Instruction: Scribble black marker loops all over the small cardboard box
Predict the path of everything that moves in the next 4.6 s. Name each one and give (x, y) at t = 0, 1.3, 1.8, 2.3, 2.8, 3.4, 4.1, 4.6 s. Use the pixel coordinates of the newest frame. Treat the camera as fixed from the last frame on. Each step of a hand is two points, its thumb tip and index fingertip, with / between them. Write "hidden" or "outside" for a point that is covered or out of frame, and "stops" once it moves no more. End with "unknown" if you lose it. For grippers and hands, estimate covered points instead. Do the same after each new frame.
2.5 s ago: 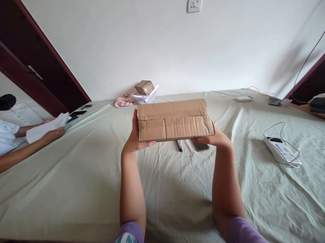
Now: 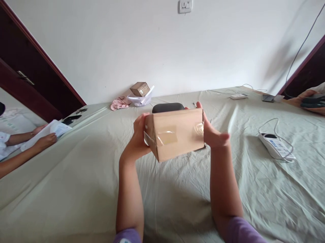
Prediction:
cardboard box with black scribbles: (175, 134) (164, 129) (155, 129) (146, 139) (148, 137) (154, 141) stops
black marker: (172, 149) (172, 149) (172, 149) (173, 138) (176, 139) (189, 123) (165, 143) (162, 143)
left hand: (162, 145)/(146, 112) (153, 143)/(137, 109) (150, 146)/(130, 109) (144, 140)/(135, 123) (145, 137)/(136, 123) (141, 124)/(136, 126) (146, 124)/(145, 128) (145, 125)/(143, 126)
right hand: (221, 129)/(190, 104) (179, 151)/(179, 105) (172, 148)/(173, 107) (174, 142)/(176, 140) (179, 141)/(175, 139) (183, 128)/(181, 122) (153, 142)/(151, 144) (151, 139)/(151, 141)

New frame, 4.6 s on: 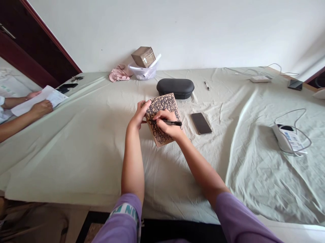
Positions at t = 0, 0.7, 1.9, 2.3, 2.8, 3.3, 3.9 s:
cardboard box with black scribbles: (164, 119) (165, 116) (165, 116) (165, 116) (165, 116) (165, 116) (158, 111)
black marker: (170, 122) (181, 121) (218, 100) (209, 103) (204, 104) (214, 91) (179, 113)
black marker cap: hidden (178, 123) (166, 93) (173, 98) (176, 104) (197, 87) (177, 109)
left hand: (150, 100)/(147, 102) (148, 112)/(134, 90) (164, 96)/(161, 93) (171, 99)/(168, 97) (183, 101)/(183, 102) (157, 97)/(147, 86) (146, 109)/(137, 92)
right hand: (156, 117)/(156, 119) (179, 126)/(177, 119) (235, 83)/(203, 93) (211, 85)/(203, 97) (200, 95)/(195, 101) (226, 85)/(217, 92) (182, 120)/(178, 117)

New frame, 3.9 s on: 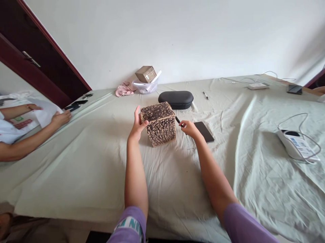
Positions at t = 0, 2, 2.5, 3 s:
cardboard box with black scribbles: (159, 123) hidden (159, 109) (164, 107)
black marker: (179, 123) hidden (183, 134) (183, 134)
right hand: (183, 130)/(179, 127) (176, 134)/(168, 125) (183, 130)/(183, 102) (196, 128)/(195, 92)

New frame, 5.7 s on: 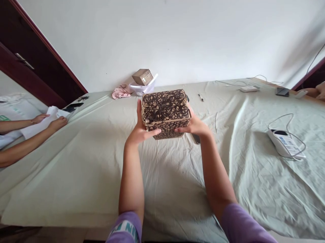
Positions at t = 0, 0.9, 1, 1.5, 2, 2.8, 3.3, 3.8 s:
cardboard box with black scribbles: (166, 113) (163, 113) (163, 113) (165, 114) (154, 124) (152, 126) stops
black marker: (177, 134) (177, 134) (177, 134) (177, 134) (177, 134) (176, 123) (180, 126) (184, 124)
left hand: (160, 133)/(138, 99) (149, 125)/(145, 98) (150, 125)/(145, 98) (158, 128)/(142, 97) (151, 127)/(133, 104) (140, 119)/(130, 111) stops
right hand: (174, 134)/(176, 98) (170, 134)/(174, 98) (170, 134)/(174, 98) (173, 135)/(183, 92) (174, 132)/(176, 124) (180, 122)/(181, 120) (177, 126)/(177, 124) (179, 120)/(179, 124)

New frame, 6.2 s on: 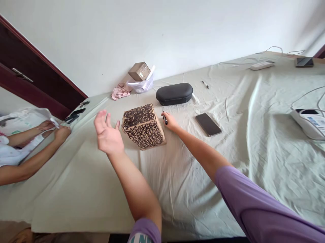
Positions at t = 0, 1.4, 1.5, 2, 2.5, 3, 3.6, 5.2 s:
cardboard box with black scribbles: (144, 127) (144, 127) (144, 127) (144, 127) (144, 127) (144, 127) (146, 124) (154, 122)
black marker: (165, 118) (205, 138) (205, 136) (213, 133) (206, 138) (201, 129) (178, 117) (178, 117)
black marker cap: hidden (197, 139) (192, 139) (189, 136) (192, 139) (191, 124) (176, 112) (176, 112)
left hand: (108, 129)/(101, 110) (181, 138)/(179, 138) (192, 144)/(188, 137) (188, 139)/(189, 137) (191, 142)/(193, 140) (164, 134)/(149, 130) (144, 137)/(141, 124) (155, 133)/(145, 122)
right hand: (164, 121)/(161, 116) (196, 142)/(197, 138) (194, 142)/(198, 135) (208, 131)/(205, 132) (199, 137)/(199, 138) (199, 137)/(198, 130) (203, 133)/(200, 129) (184, 139)/(184, 133)

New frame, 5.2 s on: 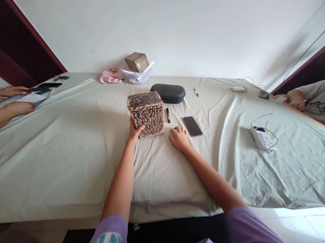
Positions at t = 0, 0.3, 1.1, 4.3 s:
cardboard box with black scribbles: (146, 114) (150, 117) (152, 118) (175, 105)
left hand: (145, 125)/(136, 113) (147, 127)/(142, 118) (146, 132)/(147, 125) (172, 119)/(152, 77)
right hand: (170, 135)/(171, 131) (170, 138)/(169, 129) (167, 146)/(176, 122) (182, 124)/(180, 94)

